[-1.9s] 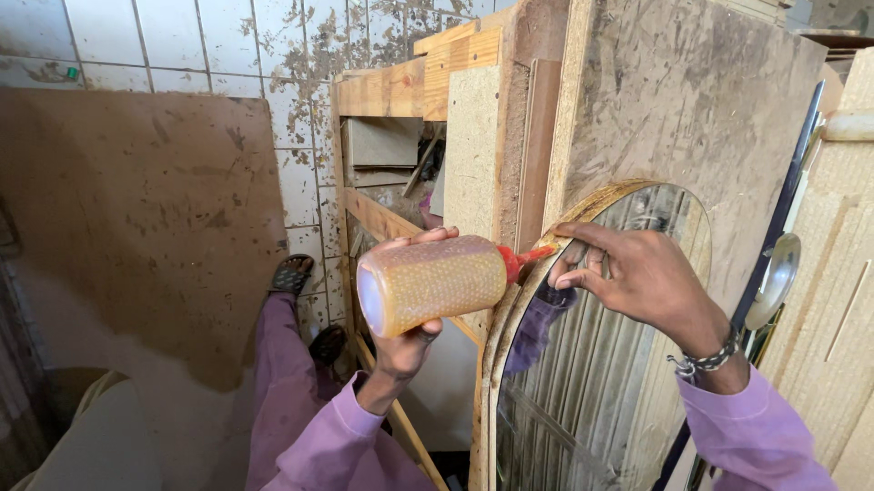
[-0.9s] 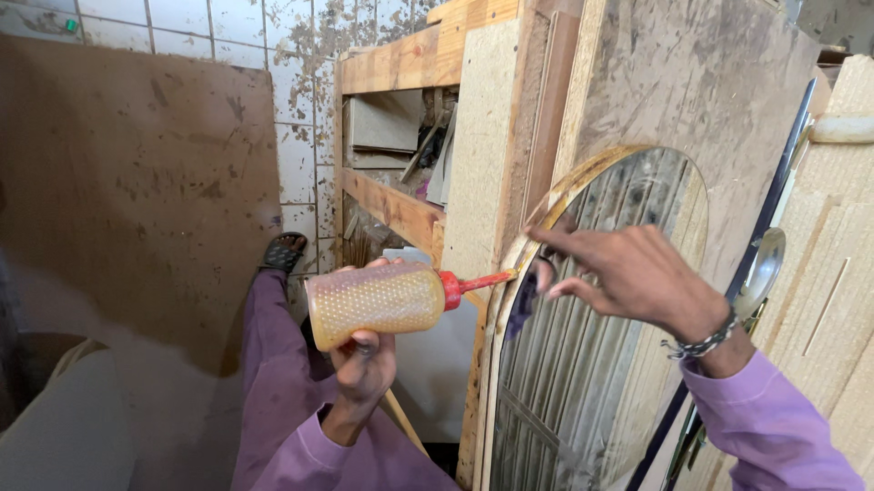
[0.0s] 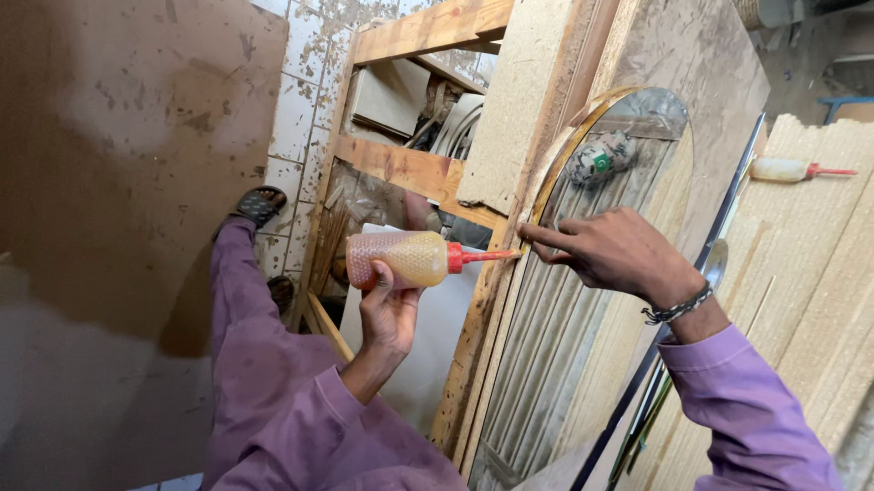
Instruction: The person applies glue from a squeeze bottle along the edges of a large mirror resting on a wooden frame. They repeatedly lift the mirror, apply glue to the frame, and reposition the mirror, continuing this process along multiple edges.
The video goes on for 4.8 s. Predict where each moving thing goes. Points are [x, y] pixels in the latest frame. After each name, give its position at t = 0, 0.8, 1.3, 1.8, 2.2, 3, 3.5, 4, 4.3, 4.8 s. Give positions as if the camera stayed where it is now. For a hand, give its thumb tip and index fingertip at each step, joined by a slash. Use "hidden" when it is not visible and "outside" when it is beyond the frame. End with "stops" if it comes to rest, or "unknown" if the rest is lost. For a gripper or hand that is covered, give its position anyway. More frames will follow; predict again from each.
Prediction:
amber glue squeeze bottle with red nozzle: [403, 261] [400, 307] [383, 359] [363, 428] [354, 460] outside [350, 455] outside outside outside
left hand: [377, 263]/[392, 246] [377, 313]/[388, 289] [358, 366]/[369, 339] [340, 438]/[354, 407] [332, 472]/[352, 439] outside/[305, 471] [337, 484]/[334, 432] outside/[347, 476] outside/[344, 490] outside
right hand: [563, 261]/[521, 229] [583, 274]/[519, 265] [552, 355]/[491, 333] [524, 440]/[469, 423] [508, 478]/[458, 461] [490, 428]/[467, 400] [499, 441]/[463, 415] [494, 484]/[452, 468] outside/[445, 490] outside

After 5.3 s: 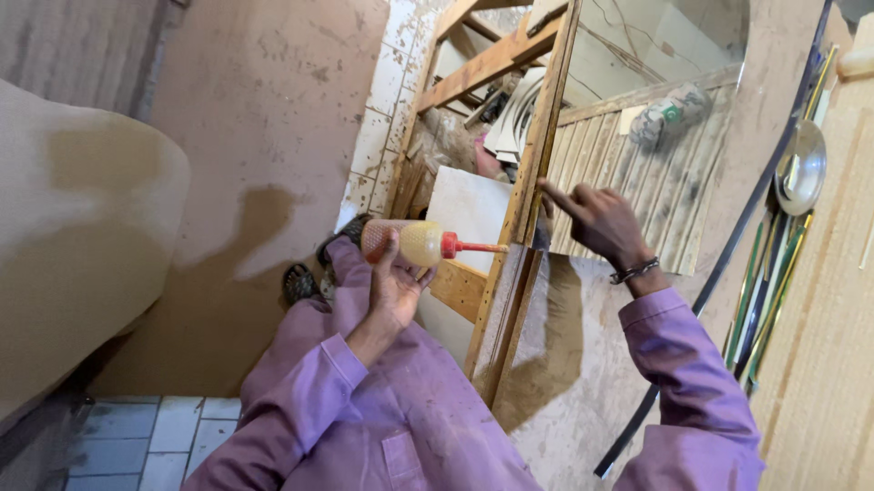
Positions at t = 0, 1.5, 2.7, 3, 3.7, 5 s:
amber glue squeeze bottle with red nozzle: [406, 243] outside [484, 7] [478, 21] [471, 28] [407, 100]
left hand: [391, 241]/[411, 236] outside [482, 22]/[470, 17] [473, 29]/[466, 25] [462, 26]/[463, 30] [407, 102]/[409, 97]
right hand: [576, 208]/[541, 185] outside outside outside outside [572, 76]/[535, 50]

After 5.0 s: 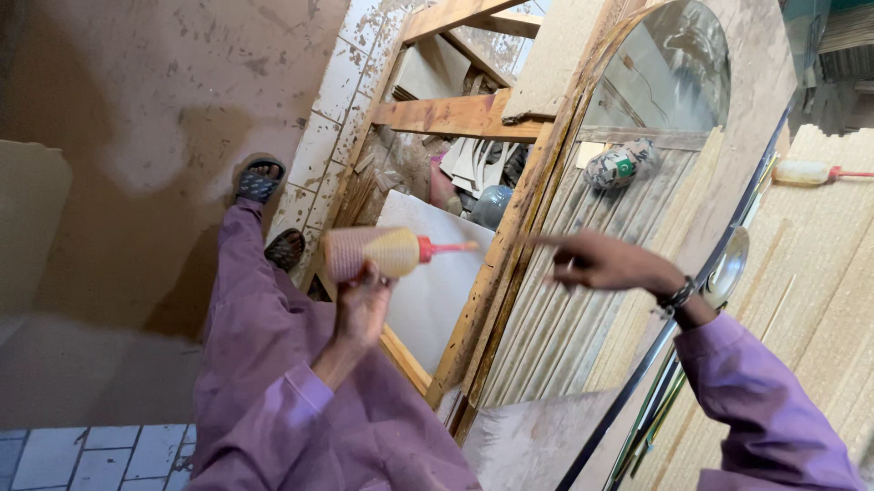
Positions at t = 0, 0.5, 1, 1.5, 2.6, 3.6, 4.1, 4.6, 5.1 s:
amber glue squeeze bottle with red nozzle: [376, 254] [432, 203] [415, 235] [397, 288] [366, 311] [431, 278] [617, 431] [633, 451] [633, 451]
large arched mirror: [615, 202] [615, 202] [615, 202] [615, 202] [615, 202] [615, 202] [615, 202] [649, 249] [646, 273]
left hand: [376, 269]/[378, 239] [441, 226]/[424, 182] [406, 250]/[402, 218] [386, 301]/[406, 273] [351, 310]/[372, 296] [415, 262]/[434, 271] [547, 217]/[525, 235] [635, 92]/[624, 94] [556, 106]/[542, 118]
right hand: [543, 279]/[512, 237] [597, 204]/[563, 163] [583, 224]/[536, 183] [567, 270]/[515, 234] [517, 368]/[481, 337] [527, 384]/[540, 340] [606, 425]/[637, 454] [579, 422]/[606, 472] [523, 369]/[514, 349]

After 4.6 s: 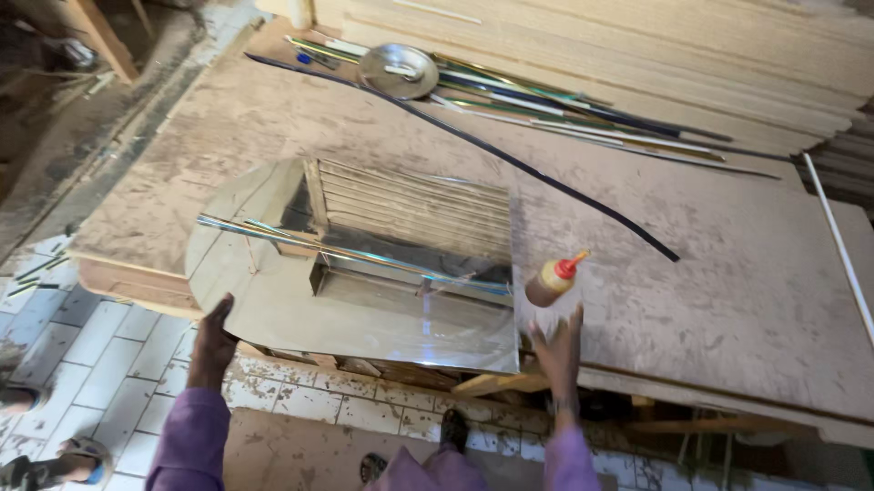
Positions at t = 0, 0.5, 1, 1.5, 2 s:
large arched mirror: [366, 262] [374, 296] [368, 332] outside outside
left hand: [226, 292]/[233, 284] [223, 397]/[243, 380] [125, 313]/[143, 345] outside/[118, 489] outside
right hand: [526, 318]/[571, 303] [467, 377]/[458, 368] [507, 373]/[499, 369] [385, 442]/[370, 447] outside

